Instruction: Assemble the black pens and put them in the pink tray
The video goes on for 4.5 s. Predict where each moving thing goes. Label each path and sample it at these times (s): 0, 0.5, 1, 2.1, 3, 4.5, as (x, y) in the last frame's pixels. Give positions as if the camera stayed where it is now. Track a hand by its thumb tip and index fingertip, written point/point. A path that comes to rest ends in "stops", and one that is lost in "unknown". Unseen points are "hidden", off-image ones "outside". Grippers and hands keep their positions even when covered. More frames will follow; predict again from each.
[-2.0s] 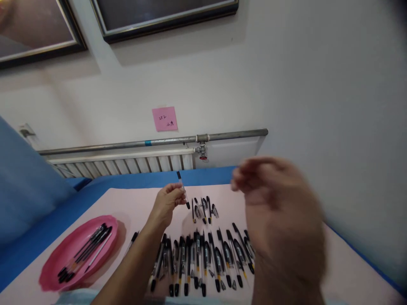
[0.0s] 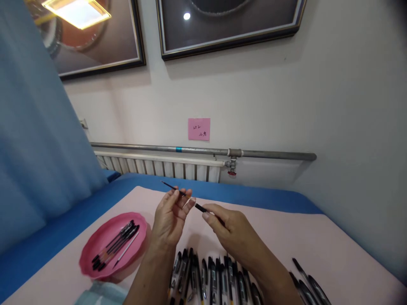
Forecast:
clear pen barrel with black grip: (207, 213) (209, 211) (210, 211) (205, 206) (205, 207) (245, 198)
right hand: (209, 211)/(201, 216) (208, 211)/(201, 215) (209, 212)/(201, 213) (207, 209)/(200, 203) (207, 209)/(200, 203) (238, 198)/(231, 194)

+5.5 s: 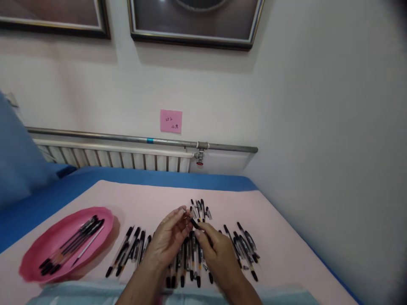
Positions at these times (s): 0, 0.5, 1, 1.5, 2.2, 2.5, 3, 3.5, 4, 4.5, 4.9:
clear pen barrel with black grip: (199, 229) (195, 231) (195, 232) (191, 235) (189, 237) (187, 234) (188, 233) (189, 234) (190, 235) (221, 217) (235, 216)
small silver pen tip: (186, 212) (185, 216) (186, 218) (186, 226) (181, 222) (180, 220) hidden hidden hidden (220, 202) (234, 199)
left hand: (183, 210)/(184, 207) (184, 216)/(185, 214) (186, 220)/(186, 218) (186, 220)/(187, 222) (184, 220)/(183, 224) (180, 215)/(184, 216) (182, 217)/(185, 217) (183, 218)/(184, 221) (183, 220)/(184, 222) (193, 212)/(191, 214) (194, 214)/(193, 211)
right hand: (198, 231)/(191, 226) (196, 232)/(189, 235) (195, 233)/(190, 235) (191, 234)/(187, 239) (188, 237)/(184, 239) (190, 235)/(185, 238) (189, 235)/(185, 238) (189, 235)/(186, 238) (188, 234)/(188, 240) (219, 216)/(217, 219) (234, 214)/(229, 215)

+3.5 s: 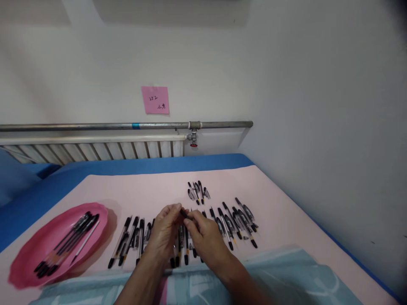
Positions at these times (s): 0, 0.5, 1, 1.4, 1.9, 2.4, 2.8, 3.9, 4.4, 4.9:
clear pen barrel with black grip: (188, 218) (188, 219) (219, 196) (233, 194) (190, 216) (181, 222) (181, 220) (137, 198) hidden hidden
small silver pen tip: hidden hidden (218, 182) (231, 177) (182, 205) hidden hidden hidden hidden hidden
clear and black pen cap: (191, 194) (191, 194) (191, 194) (192, 193) (166, 192) (164, 204) (170, 206) (132, 188) hidden hidden
left hand: (179, 204)/(181, 206) (179, 206)/(181, 208) (190, 196)/(188, 198) (192, 197)/(190, 194) (167, 192)/(169, 188) (165, 201)/(167, 198) (172, 203)/(171, 203) (142, 197)/(144, 201) (104, 211)/(100, 213) (192, 191)/(189, 192)
right hand: (188, 219)/(185, 222) (186, 219)/(187, 225) (218, 197)/(215, 199) (232, 192)/(228, 194) (193, 217)/(192, 225) (183, 224)/(181, 229) (184, 224)/(181, 227) (182, 226)/(182, 213) (188, 227)/(183, 220) (198, 221)/(191, 219)

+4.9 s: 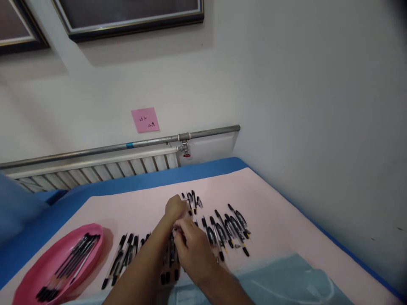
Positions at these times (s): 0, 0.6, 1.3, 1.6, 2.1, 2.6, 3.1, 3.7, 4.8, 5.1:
clear pen barrel with black grip: (186, 203) (182, 205) (216, 202) (217, 200) (191, 214) (179, 225) (178, 225) (178, 227) (197, 209) (171, 230)
thin black pen refill: (188, 202) (188, 202) (188, 202) (186, 201) (169, 202) (155, 209) (154, 209) (157, 210) hidden hidden
small silver pen tip: hidden hidden hidden hidden (180, 194) (180, 194) (180, 194) (180, 194) (173, 201) (160, 203)
left hand: (184, 202)/(181, 204) (182, 204)/(182, 208) (189, 205)/(186, 204) (186, 207)/(184, 207) (170, 203)/(171, 201) (161, 210)/(160, 207) (161, 211)/(160, 208) (166, 213)/(166, 211) (174, 197)/(173, 196) (158, 206)/(159, 203)
right hand: (179, 232)/(173, 231) (193, 215)/(189, 213) (214, 199)/(211, 199) (215, 197)/(212, 197) (192, 212)/(189, 221) (178, 224)/(175, 231) (178, 225)/(173, 231) (178, 226)/(175, 231) (191, 209)/(191, 217) (170, 228)/(172, 242)

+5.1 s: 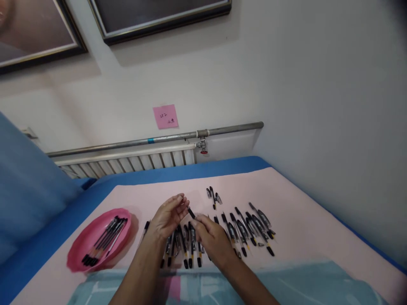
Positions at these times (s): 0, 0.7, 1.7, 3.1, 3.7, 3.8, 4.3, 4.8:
small silver pen tip: (182, 196) (185, 205) hidden (185, 206) hidden hidden hidden (190, 203)
left hand: (182, 198)/(183, 195) (182, 205)/(184, 202) (185, 206)/(188, 207) (183, 205)/(187, 206) (186, 208)/(187, 213) (186, 209)/(188, 211) (186, 209)/(185, 213) (187, 204)/(191, 207)
right hand: (196, 218)/(198, 232) (193, 220)/(193, 232) (191, 224)/(192, 235) (192, 222)/(192, 232) (191, 224)/(192, 235) (191, 223)/(190, 233) (190, 223)/(190, 233) (197, 214)/(194, 222)

